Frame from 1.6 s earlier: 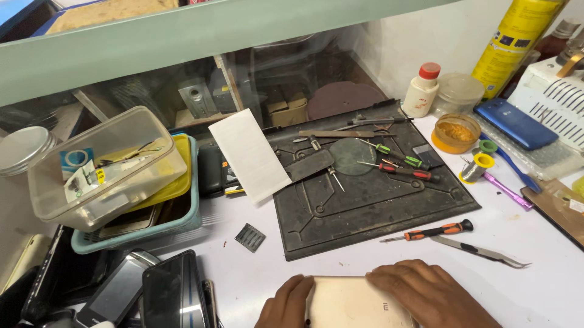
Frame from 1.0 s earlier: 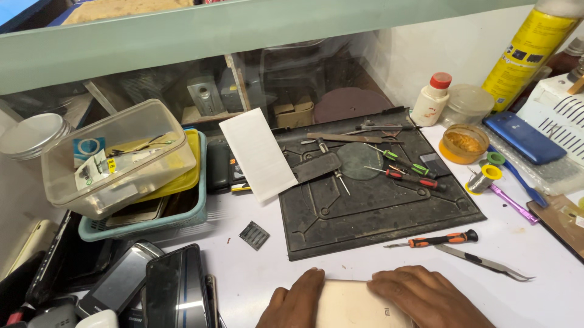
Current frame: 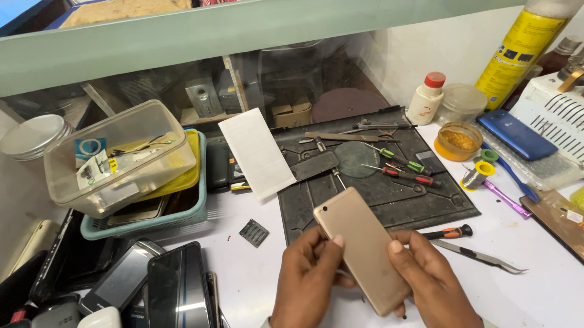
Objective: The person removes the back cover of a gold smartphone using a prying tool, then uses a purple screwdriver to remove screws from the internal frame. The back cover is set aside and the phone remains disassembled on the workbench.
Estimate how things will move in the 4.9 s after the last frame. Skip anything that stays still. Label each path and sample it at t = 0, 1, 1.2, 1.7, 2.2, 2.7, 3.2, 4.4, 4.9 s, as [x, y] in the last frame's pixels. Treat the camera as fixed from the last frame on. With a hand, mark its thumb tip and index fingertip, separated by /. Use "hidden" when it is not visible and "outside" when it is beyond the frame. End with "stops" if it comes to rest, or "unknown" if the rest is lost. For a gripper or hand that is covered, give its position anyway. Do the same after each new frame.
gold smartphone with white front: [362, 251] [369, 240] [374, 244] [360, 264] [358, 263] [359, 263] [358, 264] [353, 272] [352, 264]
left hand: [338, 241]/[349, 237] [350, 243]/[356, 230] [343, 250]/[351, 234] [334, 253]/[319, 215] [335, 249]/[321, 217] [331, 250]/[321, 220] [332, 250]/[323, 222] [338, 259]/[327, 222] [341, 267]/[323, 210]
right hand: [394, 248]/[382, 246] [370, 281]/[389, 220] [383, 291]/[386, 230] [383, 288]/[368, 254] [376, 289]/[360, 257] [390, 286]/[359, 256] [386, 287]/[356, 258] [371, 294]/[354, 258] [372, 293]/[359, 245]

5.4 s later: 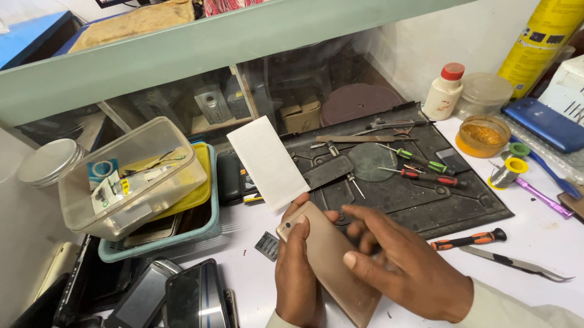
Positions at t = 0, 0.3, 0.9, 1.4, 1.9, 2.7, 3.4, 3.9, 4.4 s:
gold smartphone with white front: [330, 262] [353, 272] [396, 253] [388, 265] [387, 269] [403, 261] [408, 254] [398, 263] [383, 270]
left hand: [298, 225]/[306, 197] [352, 239]/[316, 205] [376, 263]/[355, 217] [370, 250]/[363, 243] [371, 252]/[360, 250] [408, 301]/[384, 269] [407, 301]/[388, 277] [393, 274]/[370, 239] [398, 275]/[388, 257]
right hand: [351, 259]/[345, 213] [344, 252]/[326, 214] [389, 192]/[355, 196] [368, 209]/[340, 213] [371, 204]/[343, 224] [390, 189]/[367, 209] [405, 176]/[380, 196] [398, 185]/[366, 207] [432, 180]/[411, 186]

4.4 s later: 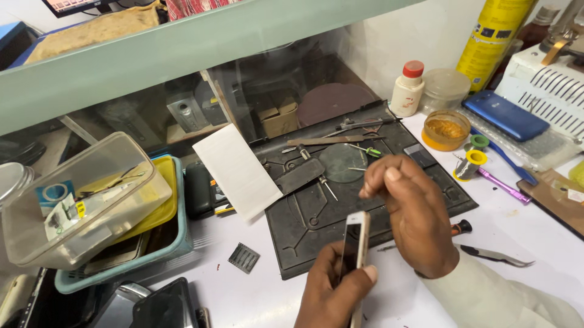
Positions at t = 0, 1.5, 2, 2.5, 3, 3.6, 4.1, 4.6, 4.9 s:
gold smartphone with white front: [355, 269] [358, 276] [335, 262] [334, 266] [333, 261] [355, 261] [333, 252] [340, 245] [336, 256]
black prying card with gold lettering: [398, 137] [398, 137] [398, 137] [398, 137] [392, 136] [385, 127] [404, 201] [399, 224] [383, 237]
left hand: [368, 273]/[360, 255] [360, 259]/[369, 266] [339, 238]/[331, 241] [347, 248]/[328, 234] [357, 255]/[321, 233] [332, 251]/[330, 240] [287, 241]/[301, 237] [335, 265]/[319, 218] [345, 274]/[339, 229]
right hand: [393, 176]/[374, 183] [368, 196]/[354, 198] [395, 185]/[394, 182] [365, 252]/[354, 239] [362, 147]/[386, 137] [385, 116]/[394, 117] [402, 191]/[390, 196] [387, 211]/[380, 219] [372, 229]/[365, 241]

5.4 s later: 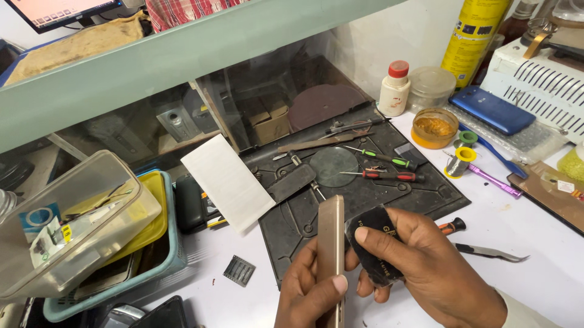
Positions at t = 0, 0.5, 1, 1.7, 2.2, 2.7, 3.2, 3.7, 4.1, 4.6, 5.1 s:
gold smartphone with white front: [331, 262] [331, 263] [331, 262] [334, 267] [338, 270] [337, 270] [340, 274] [335, 256] [373, 260] [377, 258] [379, 259]
black prying card with gold lettering: [376, 244] [376, 245] [375, 246] [376, 247] [382, 252] [378, 251] [386, 250] [384, 267] stops
left hand: [335, 284]/[336, 236] [338, 285]/[332, 233] [342, 281]/[333, 229] [348, 280]/[331, 229] [350, 282]/[341, 236] [346, 278]/[345, 239] [339, 274]/[357, 261] [311, 250]/[347, 240] [349, 263]/[371, 262] [358, 292]/[374, 253] [357, 289]/[374, 262]
right hand: [362, 233]/[359, 249] [364, 234]/[359, 248] [360, 233]/[359, 250] [358, 239]/[360, 251] [359, 246]/[366, 260] [356, 242]/[362, 256] [364, 237]/[375, 253] [375, 233]/[383, 195] [372, 213]/[352, 217] [370, 210]/[353, 217] [372, 213]/[352, 212]

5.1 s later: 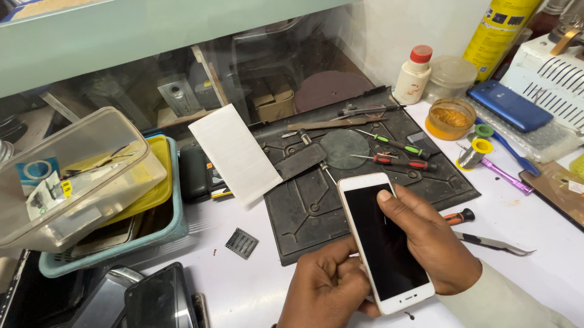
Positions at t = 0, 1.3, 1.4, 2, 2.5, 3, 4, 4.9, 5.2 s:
gold smartphone with white front: [386, 243] [384, 221] [381, 219] [372, 227] [373, 235] [367, 238] [352, 235] [336, 243] [345, 243]
left hand: [363, 271]/[380, 246] [361, 263]/[352, 212] [359, 251]/[350, 210] [323, 234]/[331, 211] [328, 255]/[330, 209] [323, 258]/[321, 210] [297, 247]/[303, 216] [299, 239]/[286, 200] [298, 237]/[297, 195]
right hand: [384, 197]/[362, 195] [402, 188]/[384, 196] [402, 187]/[386, 195] [388, 275]/[356, 194] [387, 285]/[361, 201] [374, 284]/[359, 200] [333, 269]/[356, 202] [320, 272]/[348, 214] [342, 280]/[355, 218]

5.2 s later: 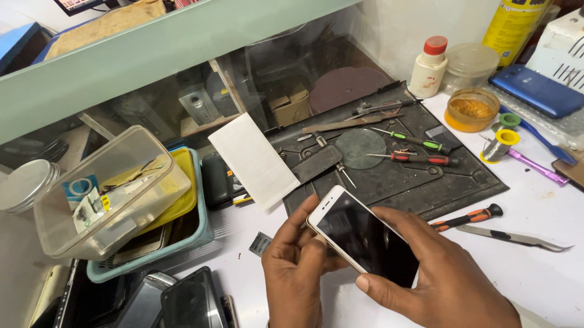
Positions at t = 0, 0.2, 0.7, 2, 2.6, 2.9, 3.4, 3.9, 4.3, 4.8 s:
gold smartphone with white front: [367, 243] [367, 246] [366, 245] [351, 265] [363, 273] [368, 272] [375, 270] [376, 271] [382, 274] [377, 278]
left hand: [319, 239]/[316, 197] [324, 239]/[314, 192] [345, 249]/[314, 194] [302, 224]/[356, 216] [340, 230]/[365, 224] [346, 230]/[390, 222] [353, 231]/[391, 222] [358, 235]/[389, 214] [365, 237]/[400, 228] [364, 238]/[384, 223]
right hand: [366, 281]/[376, 217] [366, 267]/[370, 217] [381, 227]/[366, 228] [364, 242]/[352, 248] [374, 216]/[358, 205] [375, 216]/[362, 209] [383, 217]/[373, 212] [384, 219]/[373, 215] [387, 217]/[375, 209] [375, 213]/[363, 209]

